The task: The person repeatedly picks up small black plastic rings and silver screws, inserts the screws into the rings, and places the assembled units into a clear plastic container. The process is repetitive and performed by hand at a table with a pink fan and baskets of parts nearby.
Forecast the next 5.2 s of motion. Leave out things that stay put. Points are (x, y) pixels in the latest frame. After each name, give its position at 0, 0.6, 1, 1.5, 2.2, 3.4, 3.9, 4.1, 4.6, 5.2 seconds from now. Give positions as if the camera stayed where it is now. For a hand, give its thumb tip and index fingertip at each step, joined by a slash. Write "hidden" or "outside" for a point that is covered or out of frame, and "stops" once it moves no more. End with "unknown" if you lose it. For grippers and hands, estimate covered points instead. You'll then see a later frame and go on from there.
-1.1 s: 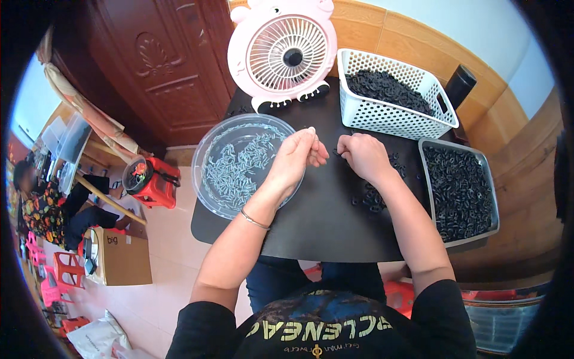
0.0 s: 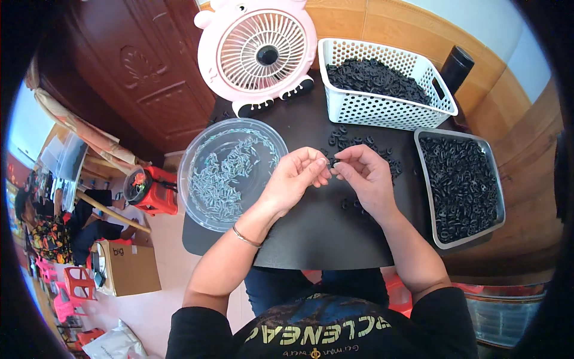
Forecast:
small black plastic ring: (333, 162) (332, 163) (334, 163) (334, 161) (335, 163) (364, 144) (365, 147) (362, 147) (357, 154) (350, 164)
small silver screw: (326, 162) (327, 163) (330, 166) (331, 161) (332, 163) hidden hidden hidden hidden (344, 163)
left hand: (324, 160)/(327, 165) (326, 162)/(326, 165) (328, 165)/(327, 165) (325, 158)/(329, 158) (326, 163)/(327, 163) (337, 271)/(347, 260) (346, 186)/(352, 168) (333, 146)/(333, 134) (322, 150)/(329, 140) (323, 161)/(331, 154)
right hand: (340, 166)/(339, 156) (338, 169)/(338, 161) (339, 167)/(340, 162) (340, 164)/(342, 158) (339, 167)/(340, 161) (371, 143)/(368, 140) (371, 147)/(369, 145) (369, 149)/(366, 146) (358, 158)/(358, 150) (352, 168)/(349, 158)

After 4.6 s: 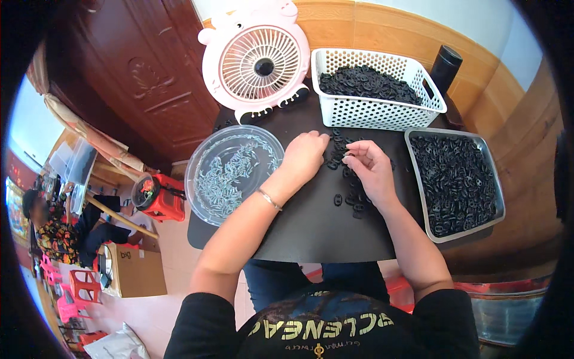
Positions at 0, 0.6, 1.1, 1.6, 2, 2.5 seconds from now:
small black plastic ring: (348, 153) (341, 163) (338, 166) (341, 164) (336, 165) (336, 166)
left hand: (317, 152)/(323, 143) (314, 160)/(323, 155) (318, 166)/(323, 158) (322, 171)/(326, 158) stops
right hand: (349, 158)/(349, 150) (344, 167)/(341, 158) (343, 169)/(340, 162) (345, 164)/(342, 159) (340, 170)/(340, 163) (340, 171)/(340, 164)

